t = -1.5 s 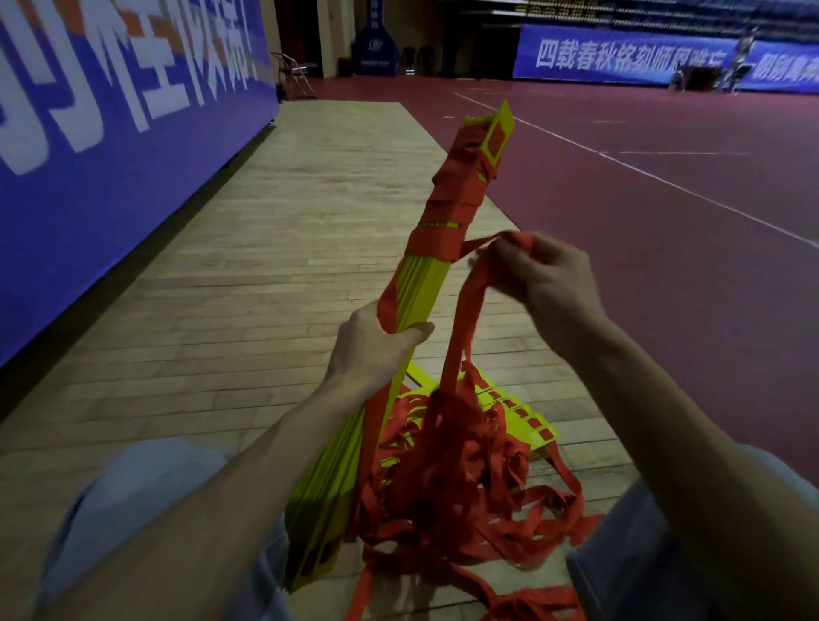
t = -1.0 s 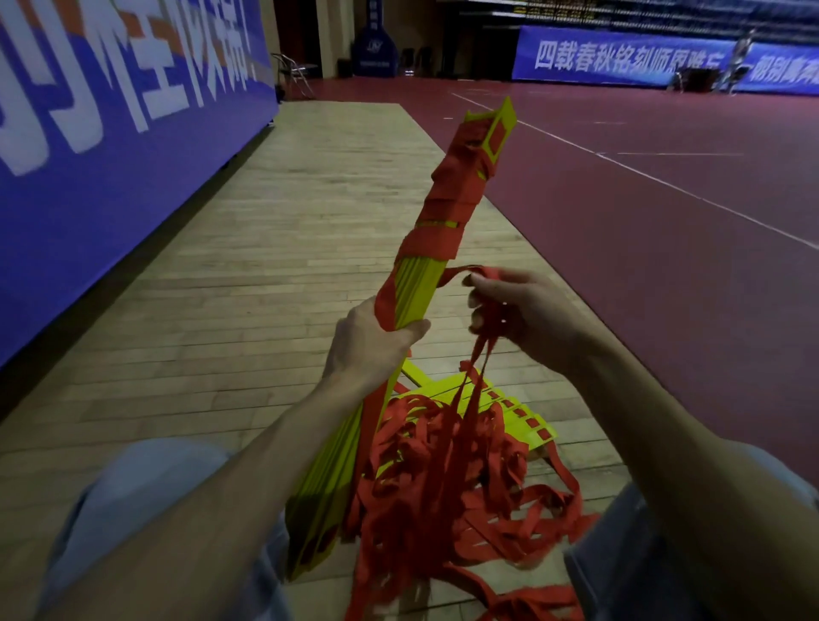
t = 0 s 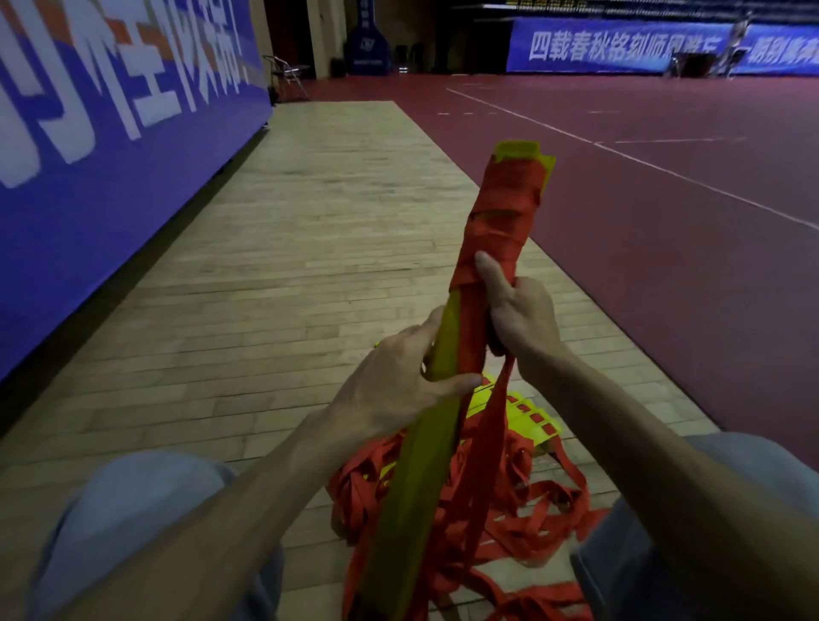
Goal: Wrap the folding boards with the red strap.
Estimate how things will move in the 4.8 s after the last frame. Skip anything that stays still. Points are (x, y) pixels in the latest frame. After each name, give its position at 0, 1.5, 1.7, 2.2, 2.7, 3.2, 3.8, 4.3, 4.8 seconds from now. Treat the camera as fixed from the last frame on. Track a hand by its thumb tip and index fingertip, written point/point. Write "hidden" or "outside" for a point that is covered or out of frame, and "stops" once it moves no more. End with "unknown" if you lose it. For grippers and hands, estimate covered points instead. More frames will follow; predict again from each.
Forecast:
bundle of yellow folding boards: (454, 346) (455, 339) (452, 334) (428, 358) (468, 324) (414, 356) (470, 335) (456, 330) (428, 348)
long red strap: (496, 391) (482, 388) (481, 378) (487, 390) (488, 382) (473, 391) (435, 367) (489, 381) (473, 386)
left hand: (488, 375)/(469, 302) (491, 374)/(470, 350) (477, 388)/(467, 352) (454, 385)/(414, 349) (486, 360)/(493, 364) (463, 375)/(433, 362) (464, 318)/(450, 320) (489, 392)/(481, 373) (454, 367)/(420, 359)
right hand: (478, 250)/(481, 312) (459, 254)/(469, 290) (451, 250)/(457, 286) (431, 298)/(453, 344) (489, 234)/(465, 282) (435, 282)/(442, 346) (458, 254)/(450, 292) (465, 247)/(454, 306) (426, 286)/(444, 329)

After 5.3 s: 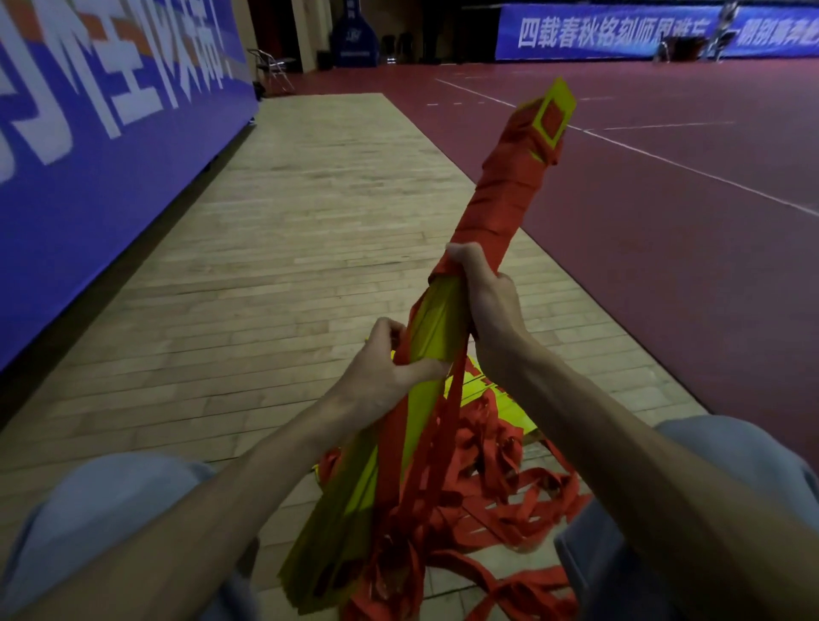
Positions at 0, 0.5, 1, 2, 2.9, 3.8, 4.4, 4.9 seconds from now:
bundle of yellow folding boards: (438, 327) (388, 317) (428, 347) (395, 348) (424, 336) (426, 344) (407, 340) (436, 335)
long red strap: (454, 391) (461, 374) (469, 389) (461, 384) (454, 386) (464, 385) (456, 379) (461, 378)
left hand: (453, 369)/(417, 341) (406, 344)/(400, 346) (467, 374)/(416, 348) (431, 345)/(397, 345) (445, 382)/(442, 381) (457, 377)/(445, 352) (410, 378)/(381, 341) (449, 385)/(420, 353)
right hand: (439, 251)/(434, 273) (402, 284)/(425, 323) (423, 258)/(438, 306) (422, 261)/(425, 332) (433, 247)/(412, 297) (437, 258)/(443, 286) (419, 293)/(418, 333) (411, 296)/(415, 322)

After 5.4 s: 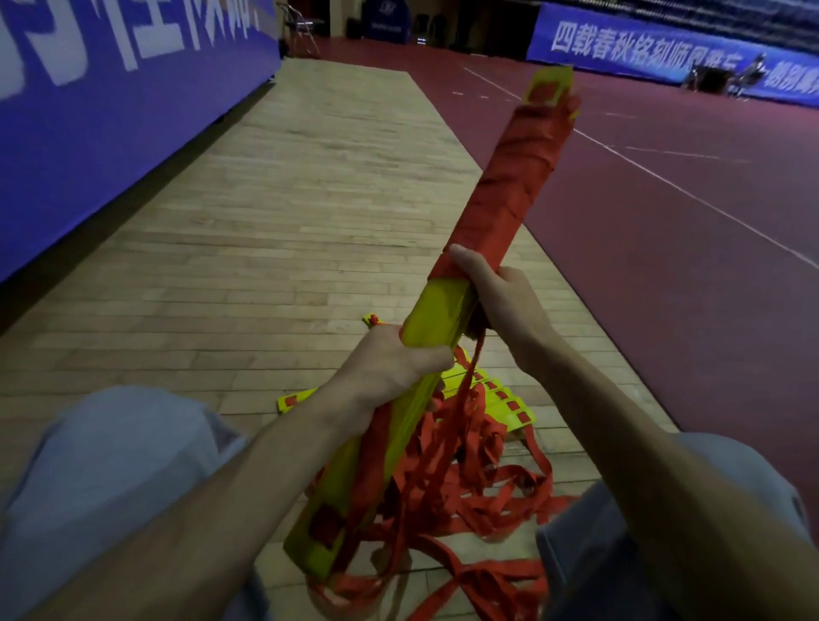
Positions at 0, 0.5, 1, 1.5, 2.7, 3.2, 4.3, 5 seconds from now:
bundle of yellow folding boards: (442, 307) (449, 336) (465, 308) (444, 315) (476, 316) (474, 283) (501, 277) (465, 303)
long red strap: (467, 378) (470, 384) (483, 388) (463, 376) (483, 384) (477, 368) (491, 374) (469, 375)
left hand: (453, 362)/(449, 367) (466, 368)/(434, 333) (464, 374)/(462, 382) (441, 365)/(403, 315) (452, 396)/(428, 333) (472, 381)/(461, 363) (490, 403)/(485, 370) (442, 375)/(419, 317)
right hand: (448, 245)/(451, 297) (443, 281)/(453, 313) (463, 243)/(460, 285) (430, 270)/(438, 301) (457, 279)/(461, 319) (468, 245)/(455, 284) (482, 267)/(471, 287) (460, 267)/(451, 320)

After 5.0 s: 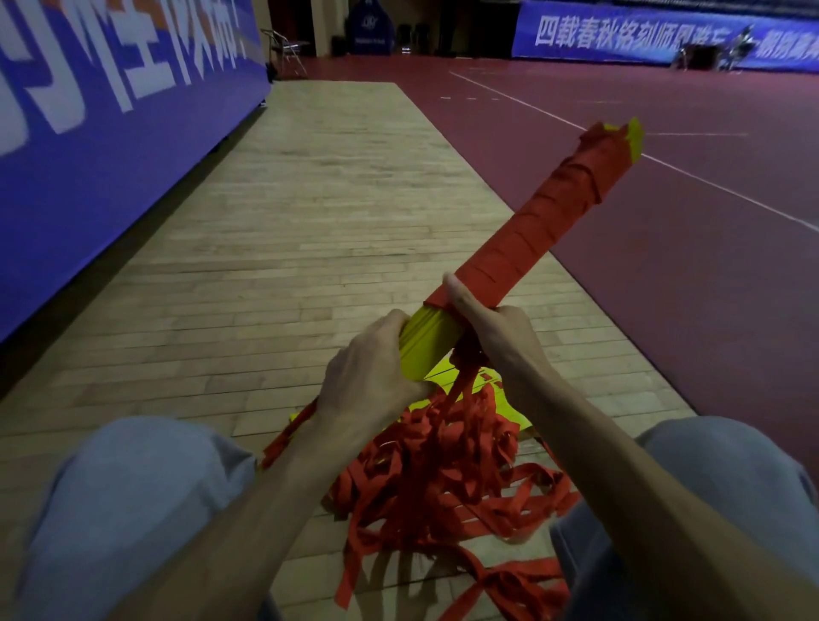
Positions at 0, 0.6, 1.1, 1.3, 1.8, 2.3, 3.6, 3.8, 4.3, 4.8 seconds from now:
bundle of yellow folding boards: (454, 307) (480, 271) (457, 282) (457, 268) (425, 231) (346, 210) (373, 214) (381, 218) (404, 212) (379, 236)
long red strap: (463, 378) (502, 378) (465, 372) (463, 370) (443, 366) (405, 388) (385, 391) (433, 375) (430, 362) (470, 327)
left hand: (439, 380)/(412, 325) (489, 388)/(489, 396) (436, 361)/(406, 341) (457, 373)/(420, 334) (437, 355)/(422, 329) (376, 324)/(356, 306) (389, 336)/(377, 307) (382, 336)/(366, 299) (395, 341)/(384, 295) (393, 339)/(378, 313)
right hand: (442, 274)/(442, 326) (472, 248)/(465, 289) (436, 281)/(436, 335) (421, 284)/(427, 323) (467, 297)/(427, 300) (413, 393)/(411, 391) (385, 400)/(371, 368) (421, 367)/(411, 369) (420, 362)/(423, 367) (487, 280)/(467, 254)

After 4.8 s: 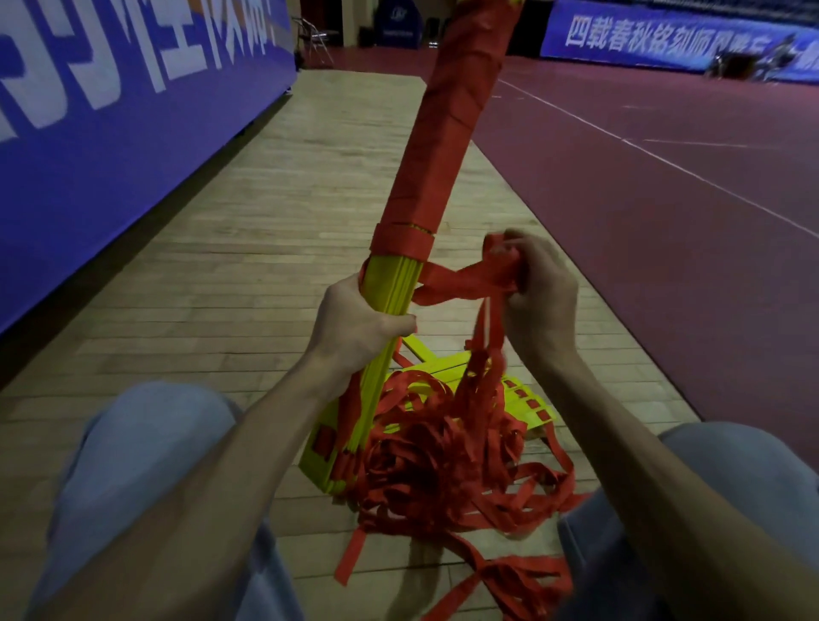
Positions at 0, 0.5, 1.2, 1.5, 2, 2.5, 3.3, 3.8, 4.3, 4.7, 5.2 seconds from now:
bundle of yellow folding boards: (412, 224) (418, 228) (451, 243) (433, 255) (470, 293) (497, 270) (498, 287) (498, 244) (508, 280) (475, 266) (382, 297)
long red strap: (493, 320) (452, 340) (449, 357) (491, 359) (509, 387) (488, 378) (492, 389) (500, 383) (492, 378) (493, 382) (435, 401)
left hand: (418, 325)/(404, 299) (418, 336)/(410, 310) (428, 342)/(414, 319) (415, 337)/(398, 308) (438, 358)/(433, 297) (475, 373)/(466, 353) (488, 380)/(468, 311) (468, 365)/(451, 354) (493, 382)/(447, 305) (404, 243)/(421, 247) (415, 265)/(395, 260)
right hand: (513, 275)/(495, 248) (476, 319)/(464, 314) (443, 330)/(434, 339) (454, 309)/(454, 325) (444, 281)/(461, 335) (469, 257)/(473, 290) (456, 293)/(473, 317) (465, 264)/(468, 305) (454, 278)/(475, 317) (443, 308)/(437, 317) (383, 387)/(409, 384)

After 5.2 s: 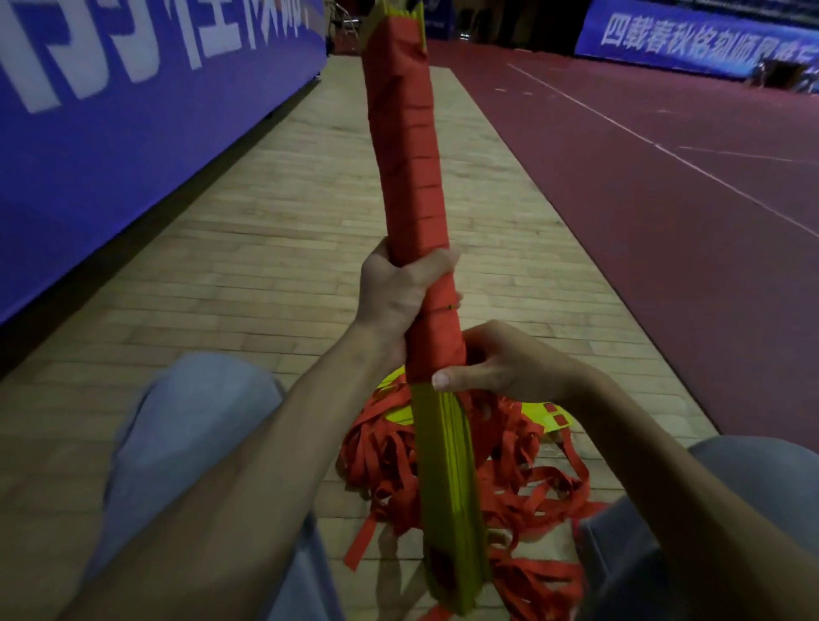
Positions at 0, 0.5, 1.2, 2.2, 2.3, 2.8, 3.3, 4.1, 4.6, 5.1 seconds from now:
bundle of yellow folding boards: (426, 288) (435, 301) (411, 261) (426, 300) (421, 303) (407, 278) (445, 290) (401, 268) (436, 268) (429, 252)
long red strap: (473, 397) (458, 372) (469, 386) (460, 390) (456, 393) (451, 393) (480, 381) (441, 397) (463, 394) (472, 383)
left hand: (461, 257)/(441, 251) (441, 247)/(422, 256) (448, 258)/(441, 255) (443, 240)/(460, 227) (444, 248)/(455, 236) (441, 258)/(410, 239) (462, 226)/(460, 239) (440, 264)/(399, 222) (464, 261)/(448, 240) (464, 287)/(449, 252)
right hand: (424, 379)/(445, 378) (426, 377)/(449, 362) (432, 382)/(462, 380) (421, 361)/(429, 395) (434, 358)/(453, 404) (383, 398)/(437, 402) (419, 358)/(444, 370) (411, 394)/(414, 394) (409, 375)/(424, 373) (460, 407)/(460, 379)

